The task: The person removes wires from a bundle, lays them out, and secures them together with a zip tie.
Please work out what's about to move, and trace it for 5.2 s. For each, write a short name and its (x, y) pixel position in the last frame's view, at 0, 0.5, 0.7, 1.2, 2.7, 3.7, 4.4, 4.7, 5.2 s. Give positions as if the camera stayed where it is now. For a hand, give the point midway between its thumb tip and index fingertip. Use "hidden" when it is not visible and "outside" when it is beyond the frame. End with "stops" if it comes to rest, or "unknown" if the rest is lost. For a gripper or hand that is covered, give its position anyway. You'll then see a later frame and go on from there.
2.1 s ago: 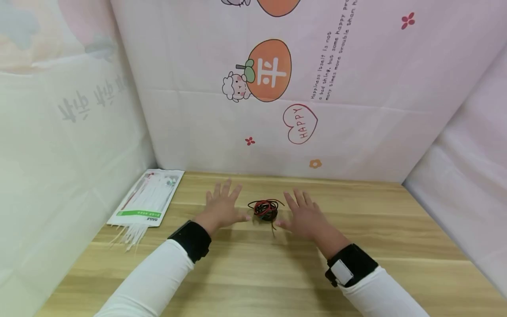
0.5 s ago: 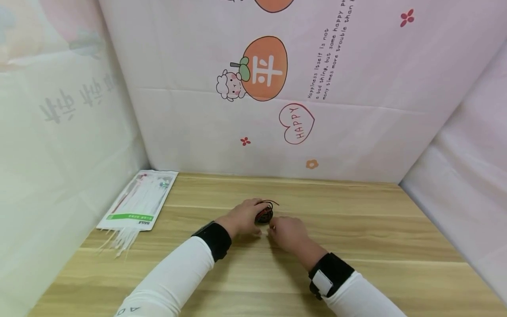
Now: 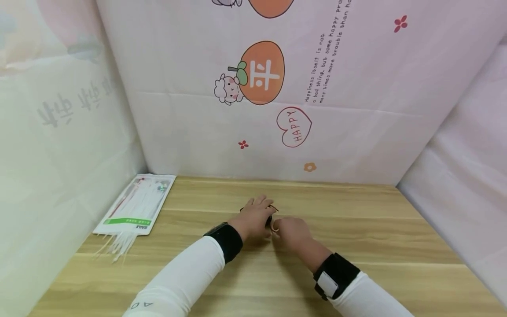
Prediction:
tangled bundle of colored wires: (268, 220) (265, 222) (263, 225) hidden (230, 246) (223, 249) (219, 255) (216, 254) (210, 255)
red wire: hidden (275, 230) (275, 230) (274, 223) (272, 220) (272, 216) (279, 217) (282, 216) (284, 216)
left hand: (278, 223) (274, 227) (271, 229) (262, 225) (251, 232) (246, 232) (243, 240) (245, 237) (238, 239)
right hand: (283, 234) (290, 233) (296, 234) (297, 223) (301, 218) (310, 207) (325, 204) (329, 205) (338, 203)

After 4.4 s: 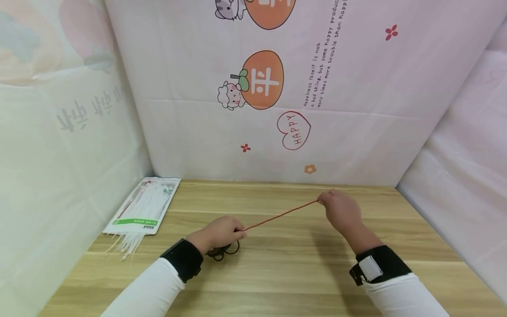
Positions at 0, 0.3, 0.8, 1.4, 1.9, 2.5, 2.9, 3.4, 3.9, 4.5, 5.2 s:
tangled bundle of colored wires: (223, 251) (220, 251) (215, 251) (213, 254) (216, 252) (215, 251) (210, 254) (210, 254) (209, 254) (198, 251) (203, 251)
red wire: (280, 215) (283, 214) (285, 214) (291, 213) (291, 214) (296, 213) (298, 212) (300, 214) (298, 215) (298, 211) (302, 212)
left hand: (246, 238) (248, 235) (241, 236) (241, 236) (240, 237) (238, 237) (241, 234) (237, 238) (231, 242) (225, 236) (222, 240)
right hand: (324, 203) (328, 203) (336, 202) (347, 200) (353, 199) (366, 199) (368, 200) (371, 200) (373, 197) (379, 195) (390, 193)

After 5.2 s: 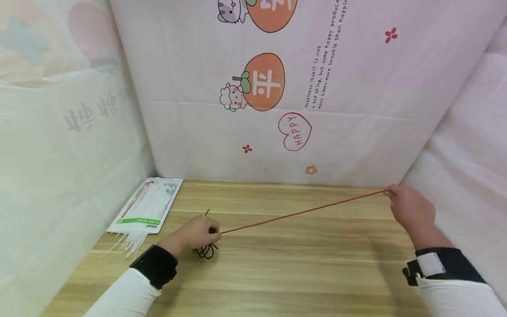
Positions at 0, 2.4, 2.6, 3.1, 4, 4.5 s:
tangled bundle of colored wires: (205, 250) (162, 250) (159, 252) (159, 249) (204, 235) (244, 236)
red wire: (303, 211) (293, 222) (291, 223) (298, 230) (318, 246) (318, 246)
left hand: (223, 239) (189, 225) (187, 226) (183, 223) (228, 210) (268, 212)
right hand: (390, 193) (409, 230) (404, 233) unknown

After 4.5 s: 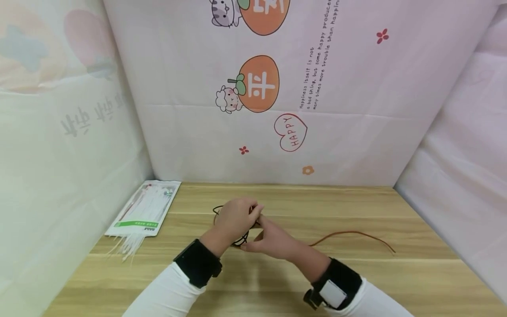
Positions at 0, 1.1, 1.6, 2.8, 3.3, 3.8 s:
tangled bundle of colored wires: (240, 236) (252, 221) (256, 222) (246, 238) (240, 245) (234, 248)
black wire: hidden hidden hidden (255, 223) (264, 217) (269, 213)
left hand: (264, 212) (268, 215) (271, 226) (262, 229) (261, 223) (258, 225)
right hand: (248, 227) (251, 233) (252, 235) (262, 228) (278, 217) (287, 217)

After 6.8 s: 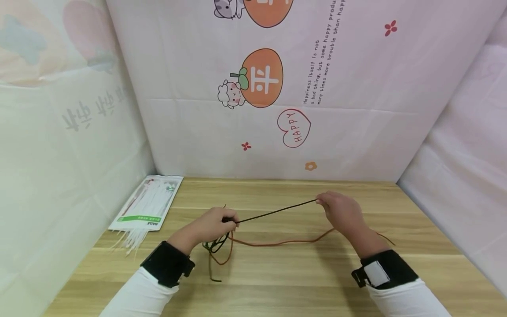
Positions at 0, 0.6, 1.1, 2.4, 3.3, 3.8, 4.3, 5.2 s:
tangled bundle of colored wires: (219, 243) (214, 247) (219, 248) (215, 238) (212, 243) (217, 229) (220, 220) (219, 223)
black wire: (276, 210) (277, 213) (282, 212) (284, 209) (285, 209) (287, 205) (285, 202) (289, 199)
left hand: (241, 227) (236, 232) (233, 234) (225, 228) (229, 229) (229, 213) (226, 202) (225, 213)
right hand: (322, 201) (327, 202) (334, 200) (349, 198) (353, 198) (354, 200) (353, 203) (358, 191)

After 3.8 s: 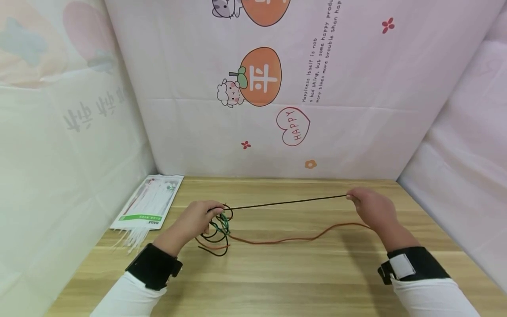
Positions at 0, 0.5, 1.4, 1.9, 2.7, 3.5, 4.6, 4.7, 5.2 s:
tangled bundle of colored wires: (217, 227) (220, 218) (219, 220) (224, 213) (224, 210) (218, 222) (220, 230) (220, 230) (219, 213)
black wire: (286, 203) (284, 199) (288, 197) (288, 201) (281, 224) (281, 223) (292, 206) (292, 205) (286, 225)
left hand: (229, 211) (226, 200) (225, 211) (229, 207) (227, 202) (227, 204) (228, 225) (227, 223) (222, 203)
right hand: (353, 197) (352, 200) (357, 188) (355, 202) (339, 237) (342, 235) (360, 198) (359, 199) (353, 241)

